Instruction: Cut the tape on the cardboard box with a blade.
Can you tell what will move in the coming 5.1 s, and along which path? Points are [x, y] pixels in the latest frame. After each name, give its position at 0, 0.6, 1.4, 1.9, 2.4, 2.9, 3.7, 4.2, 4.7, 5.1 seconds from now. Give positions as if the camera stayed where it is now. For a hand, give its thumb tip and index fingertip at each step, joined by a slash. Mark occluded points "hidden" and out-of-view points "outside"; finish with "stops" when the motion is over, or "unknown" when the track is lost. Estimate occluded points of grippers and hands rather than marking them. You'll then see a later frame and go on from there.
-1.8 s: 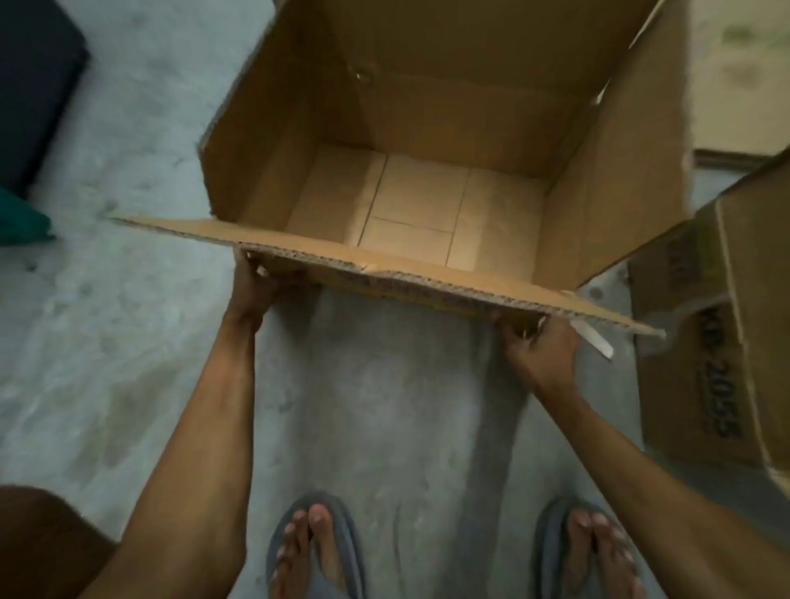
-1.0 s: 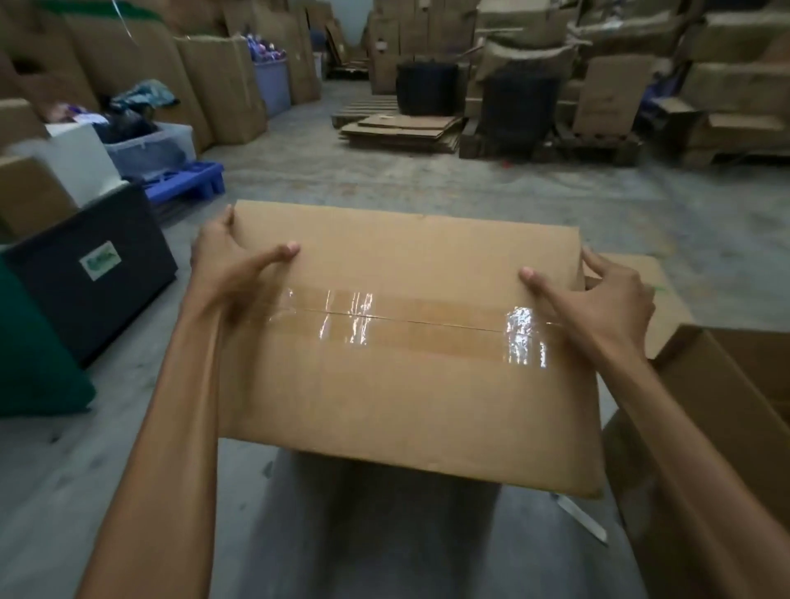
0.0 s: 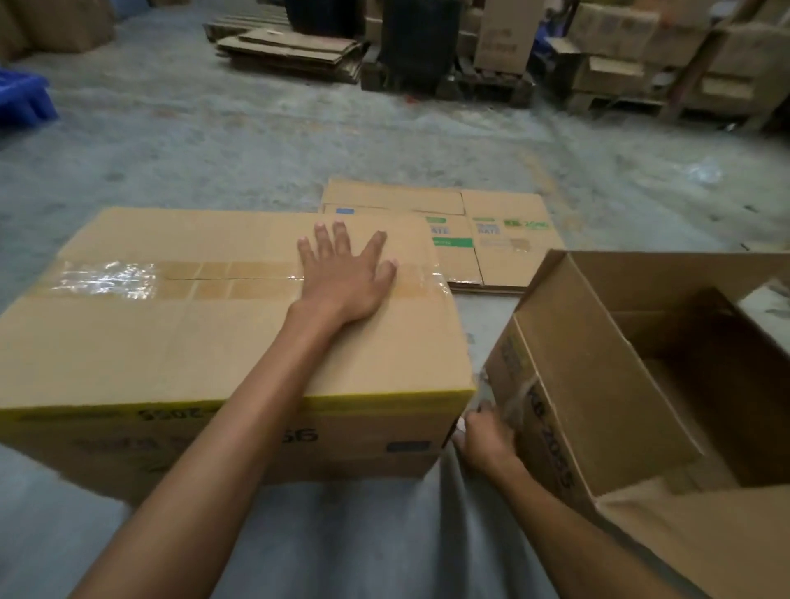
cardboard box with yellow stripe: [241, 352] [233, 345] [290, 341] [333, 346] [319, 376] [291, 384] [279, 387] [273, 390] [283, 382] [278, 375]
blade with white handle: [460, 425] [473, 271] [143, 196] [187, 188] [40, 242] [14, 289] [16, 304] [16, 299] [46, 256] outside
left hand: [390, 259]/[379, 228] [326, 249]/[318, 222] [63, 288]/[30, 302] [145, 268]/[84, 297] [116, 292]/[54, 328] [107, 302]/[41, 339] [101, 300]/[25, 326] [97, 299]/[24, 325] [72, 307]/[40, 329] [6, 331]/[27, 339]
right hand: [456, 427]/[469, 423] [477, 278]/[477, 282] [163, 188]/[171, 190] [196, 181]/[196, 191] [58, 242]/[47, 256] [44, 277]/[38, 306] [28, 288]/[26, 313] [35, 291]/[34, 314] [56, 250]/[60, 268] [28, 227]/[8, 237]

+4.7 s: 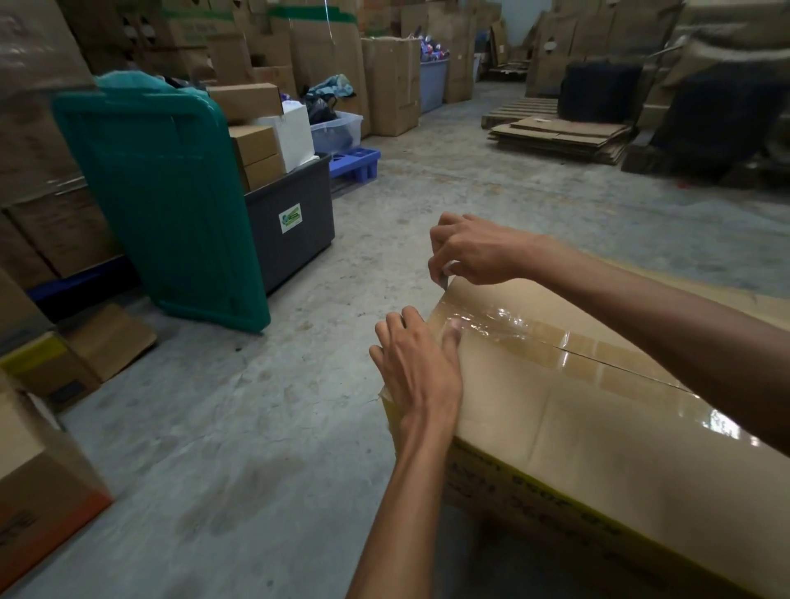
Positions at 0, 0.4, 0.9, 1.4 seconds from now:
blade with white handle: [447, 277] [435, 257] [441, 293] [431, 298]
left hand: [456, 314]/[426, 322] [419, 317]/[423, 326] [418, 312]/[423, 324] [414, 311]/[422, 322]
right hand: [443, 273]/[439, 286] [442, 257]/[428, 260] [453, 281]/[433, 291] [446, 291]/[437, 297]

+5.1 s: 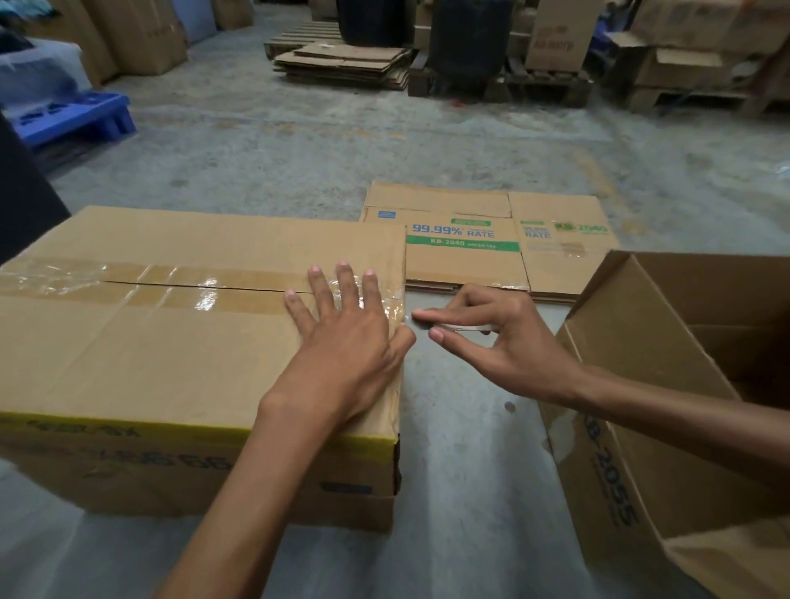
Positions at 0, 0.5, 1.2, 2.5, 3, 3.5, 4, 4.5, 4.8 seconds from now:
cardboard box with yellow stripe: [204, 364] [215, 356] [208, 357] [213, 359] [205, 362] [197, 359] [192, 357] [186, 352] [189, 350]
blade with white handle: [451, 326] [453, 328] [420, 290] [420, 308] [412, 344] [468, 296] [435, 287] [430, 275] [431, 279]
left hand: [402, 319]/[366, 264] [403, 314]/[369, 261] [403, 315]/[368, 260] [375, 293]/[374, 259] [348, 283]/[362, 255] [412, 327]/[368, 258] [403, 315]/[367, 261] [394, 298]/[372, 284] [405, 316]/[376, 284]
right hand: [434, 326]/[421, 302] [434, 329]/[421, 305] [429, 282]/[417, 282] [427, 306]/[422, 312] [412, 331]/[406, 337] [474, 289]/[471, 296] [445, 286]/[443, 296] [438, 272]/[431, 276] [434, 281]/[431, 280]

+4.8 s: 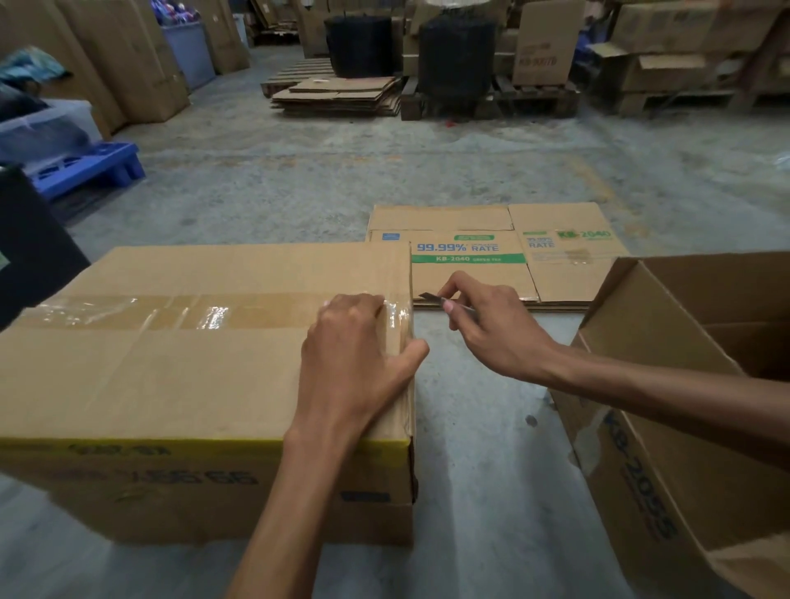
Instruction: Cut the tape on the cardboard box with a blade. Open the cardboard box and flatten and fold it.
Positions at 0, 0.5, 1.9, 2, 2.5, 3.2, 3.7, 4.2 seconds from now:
cardboard box with yellow stripe: [216, 389] [221, 388] [276, 407] [276, 384] [289, 338] [286, 341] [295, 347] [302, 280]
blade with white handle: [444, 303] [459, 433] [478, 454] stops
left hand: [421, 339]/[390, 309] [412, 336]/[383, 302] [23, 402]/[8, 458] outside [54, 290]/[96, 305] [135, 376]/[108, 333] [209, 313]/[164, 331] [32, 229]/[44, 232]
right hand: [446, 302]/[442, 301] [473, 442]/[465, 431] [416, 299]/[429, 269] [415, 264]/[434, 233] [415, 256]/[426, 244] [368, 307]/[400, 276] [351, 275]/[360, 284] [465, 194]/[428, 193]

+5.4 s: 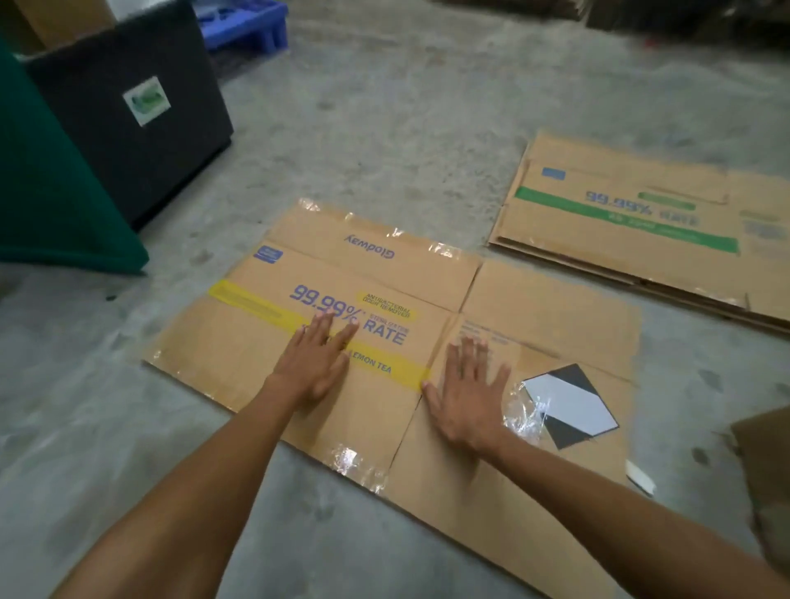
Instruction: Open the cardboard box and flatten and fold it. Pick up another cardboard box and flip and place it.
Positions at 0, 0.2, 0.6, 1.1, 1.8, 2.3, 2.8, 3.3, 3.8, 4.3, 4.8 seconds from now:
cardboard box with yellow stripe: [413, 377] [410, 378] [411, 377] [409, 373] [566, 14] [779, 52] [681, 218] outside stops
cardboard box with yellow stripe: [765, 475] [765, 475] [765, 475] [765, 475] [765, 475] [765, 475] [765, 475] [765, 475] outside outside outside
left hand: [345, 353]/[352, 319] [344, 358]/[351, 321] [341, 355]/[351, 319] [276, 428]/[315, 354] outside [682, 57]/[719, 29] [607, 283]/[616, 243] outside outside outside outside
right hand: [427, 375]/[458, 342] [427, 382]/[456, 346] [422, 385]/[451, 345] [384, 488]/[370, 414] outside outside [706, 301]/[713, 269] outside unknown

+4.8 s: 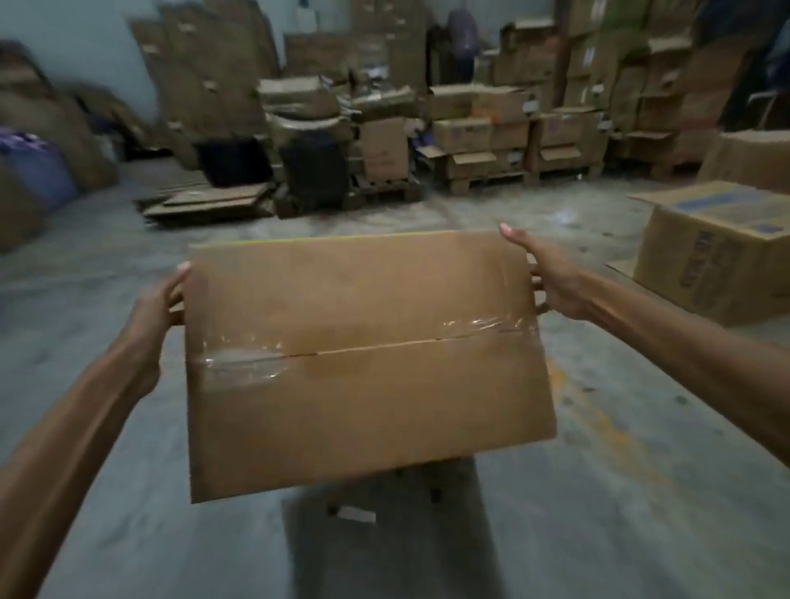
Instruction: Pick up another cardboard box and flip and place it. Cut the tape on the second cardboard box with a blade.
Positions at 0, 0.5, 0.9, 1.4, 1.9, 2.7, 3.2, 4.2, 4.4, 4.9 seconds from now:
cardboard box with yellow stripe: [368, 364] [288, 388] [263, 397] [251, 402] [259, 403] [263, 388] [271, 386] [271, 402] [268, 408] [280, 409]
blade with white handle: [354, 514] [354, 514] [354, 514] [354, 514] [354, 514] [337, 521] [222, 509] [187, 309] [211, 306] [95, 331]
left hand: [192, 258]/[218, 272] [129, 323]/[121, 339] [118, 326]/[97, 353] [123, 354]/[53, 378] [146, 357]/[84, 372] [139, 355]/[79, 376] [130, 364]/[71, 376] [104, 374]/[43, 410] [113, 368]/[54, 400] [112, 379]/[69, 410]
right hand: [499, 227]/[492, 250] [338, 277]/[379, 274] [298, 299]/[336, 300] [286, 305]/[329, 282] [289, 367]/[296, 354] [352, 518]/[352, 509] [236, 503]/[248, 507] [186, 301]/[198, 306] [212, 298]/[224, 300] [99, 327]/[94, 329]

